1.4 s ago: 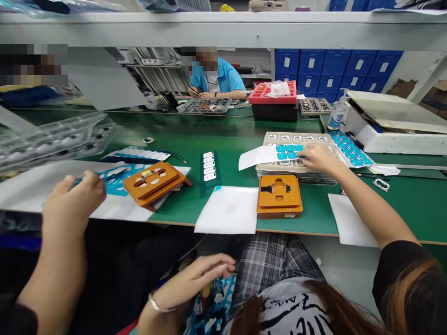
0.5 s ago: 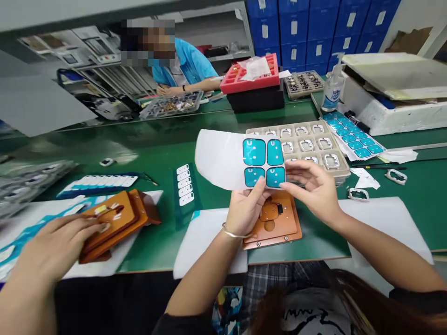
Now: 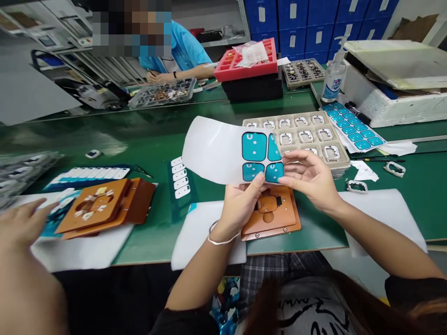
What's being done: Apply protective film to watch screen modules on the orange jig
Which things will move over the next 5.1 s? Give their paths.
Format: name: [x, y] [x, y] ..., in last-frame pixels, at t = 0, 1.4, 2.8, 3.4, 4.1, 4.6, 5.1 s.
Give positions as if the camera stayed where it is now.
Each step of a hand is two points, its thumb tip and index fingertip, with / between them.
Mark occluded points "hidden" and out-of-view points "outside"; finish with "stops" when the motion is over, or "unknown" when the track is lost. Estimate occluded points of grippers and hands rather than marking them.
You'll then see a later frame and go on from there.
white backing sheet with blue films: [234, 155] [189, 172] [215, 170] stops
orange jig with black insert: [272, 212] [272, 212] [286, 228] [167, 174] [163, 163] stops
orange jig with white clips: [101, 207] [101, 207] [101, 207] [101, 207] [115, 208] [123, 218] [286, 211]
blue protective film: [275, 148] [268, 197] [290, 171] [288, 177] [288, 178] [288, 169] [290, 172]
left hand: [266, 173]/[270, 171] [206, 171]/[161, 161] [277, 262]/[300, 216] [180, 170]/[166, 150] [155, 171]/[129, 163] [132, 202]/[74, 186] [301, 214]/[270, 176]
right hand: [279, 182]/[284, 158] [272, 193]/[263, 189] [293, 169]/[296, 161] [291, 173]/[287, 168] [292, 175]/[291, 168] [291, 168]/[291, 161] [290, 170]/[290, 161]

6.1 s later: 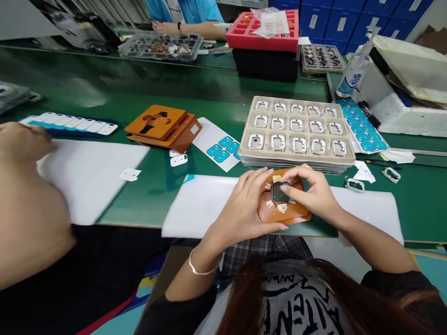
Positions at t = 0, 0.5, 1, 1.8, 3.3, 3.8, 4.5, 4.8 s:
blue protective film: [280, 192] [276, 194] [278, 192] [282, 190] [280, 190] [279, 189] [279, 188] [305, 177]
white watch screen module: [339, 148] [339, 148] [339, 148] [344, 148] [294, 190] [278, 187] [279, 187] [305, 176]
left hand: [288, 231]/[276, 170] [282, 232]/[275, 180] [280, 231]/[280, 199] [276, 229]/[286, 196] [278, 217]/[280, 199] [281, 205]/[278, 177] [281, 203]/[282, 178] [235, 149]/[241, 139]
right hand: [283, 186]/[280, 182] [279, 188]/[275, 188] [293, 175]/[288, 175] [337, 155]/[333, 153] [302, 201]/[297, 195] [283, 202]/[282, 194] [283, 201]/[284, 192] [312, 199]/[300, 162]

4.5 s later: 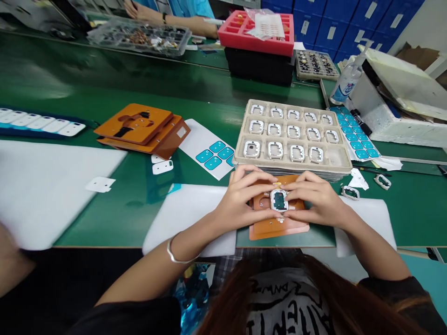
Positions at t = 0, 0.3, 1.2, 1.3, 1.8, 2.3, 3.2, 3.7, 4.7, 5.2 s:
blue protective film: [279, 200] [310, 191] [339, 151] [336, 152] hidden hidden [337, 155] stops
white watch screen module: [279, 200] [310, 191] [339, 151] [336, 152] stops
blue protective film: hidden hidden [213, 156] [211, 156] [214, 160] [215, 163] [280, 203] [280, 201] [279, 201] [323, 151]
white watch screen module: [316, 154] [316, 154] [316, 154] [316, 154] [316, 154] [318, 154] [297, 191] [293, 194] [279, 201] [323, 151]
left hand: [281, 216]/[282, 189] [232, 159]/[237, 147] [228, 159]/[212, 148] [227, 157]/[211, 148] [226, 155]/[207, 152] [217, 158]/[209, 150] [267, 205]/[281, 207] [270, 220]/[283, 212] [280, 215]/[277, 194] [219, 168]/[202, 161]
right hand: [283, 213]/[284, 204] [318, 216]/[302, 174] [336, 154]/[339, 141] [334, 156]/[334, 144] [334, 153]/[334, 151] [313, 164]/[312, 157] [298, 203]/[299, 200] [300, 204]/[295, 194] [281, 214]/[281, 206] [322, 156]/[320, 152]

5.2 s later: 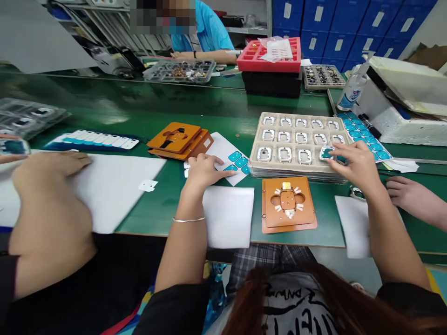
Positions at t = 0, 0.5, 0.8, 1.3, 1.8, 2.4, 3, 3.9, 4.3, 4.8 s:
blue protective film: [230, 169] [232, 171] [232, 169] [295, 194] [303, 195] [307, 196] [286, 196] [283, 189] [285, 190] [289, 201]
white watch screen module: [358, 194] [358, 194] [358, 194] [358, 194] [358, 194] [356, 198] [298, 197] [285, 193] [286, 193] [289, 202]
left hand: [235, 173]/[221, 167] [244, 175]/[225, 169] [236, 174]/[229, 170] [276, 198]/[293, 203] [280, 216]/[289, 209] [281, 218]/[292, 204] [283, 218]/[285, 210] [287, 212]/[285, 188] [287, 212]/[285, 190] [292, 231]/[300, 188]
right hand: [327, 158]/[326, 155] [310, 164]/[306, 158] [303, 166]/[300, 164] [306, 167]/[299, 165] [352, 163]/[351, 163] [345, 209]/[339, 198] [306, 206]/[301, 193] [291, 210]/[288, 200] [289, 211]/[290, 203] [292, 226]/[296, 195]

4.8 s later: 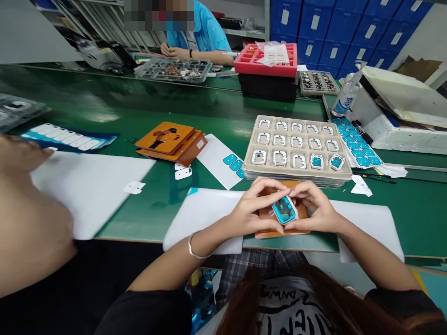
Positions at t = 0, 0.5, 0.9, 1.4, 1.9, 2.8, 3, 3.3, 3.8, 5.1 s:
blue protective film: [284, 209] [282, 216] [214, 145] [235, 140] [219, 128] stops
white watch screen module: [284, 209] [283, 216] [212, 146] [235, 141] [219, 128] stops
blue protective film: [230, 159] [230, 159] [230, 159] [230, 159] [230, 159] [230, 159] [236, 169] [236, 168] [232, 165] [292, 204]
left hand: [286, 237]/[296, 193] [285, 241]/[288, 208] [220, 157]/[215, 144] [236, 151]/[231, 147] [238, 161]/[226, 154] [229, 156]/[217, 145] [239, 170]/[231, 161] [243, 176]/[239, 165] [236, 165]/[232, 163] [272, 217]/[289, 213]
right hand: [287, 232]/[291, 200] [289, 233]/[290, 236] [293, 223]/[291, 194] [292, 213]/[288, 188] [290, 214]/[283, 200] [303, 173]/[300, 165] [301, 172]/[297, 169] [302, 172]/[299, 171] [303, 168]/[301, 165] [373, 175]/[381, 170]

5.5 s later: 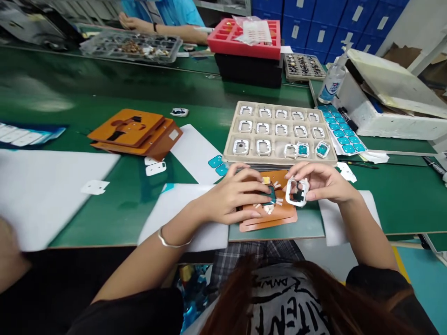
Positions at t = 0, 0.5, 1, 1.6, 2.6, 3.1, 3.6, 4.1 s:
blue protective film: [269, 195] [269, 195] [267, 196] [268, 195] [267, 195] [268, 194] [265, 199] [260, 202]
white watch screen module: [297, 191] [283, 188] [282, 192] [284, 189] [266, 194] [267, 194] [264, 199] [259, 201]
left hand: [260, 214]/[271, 205] [259, 220]/[269, 206] [261, 223]/[269, 204] [261, 226]/[268, 204] [266, 209]/[264, 183] [269, 212]/[272, 181] [266, 222]/[271, 185] [267, 229]/[261, 191]
right hand: [306, 201]/[298, 182] [278, 193]/[276, 179] [289, 202]/[284, 190] [290, 202]/[287, 188] [271, 207]/[267, 195] [269, 209]/[270, 194] [274, 217]/[273, 210] [272, 212]/[279, 197]

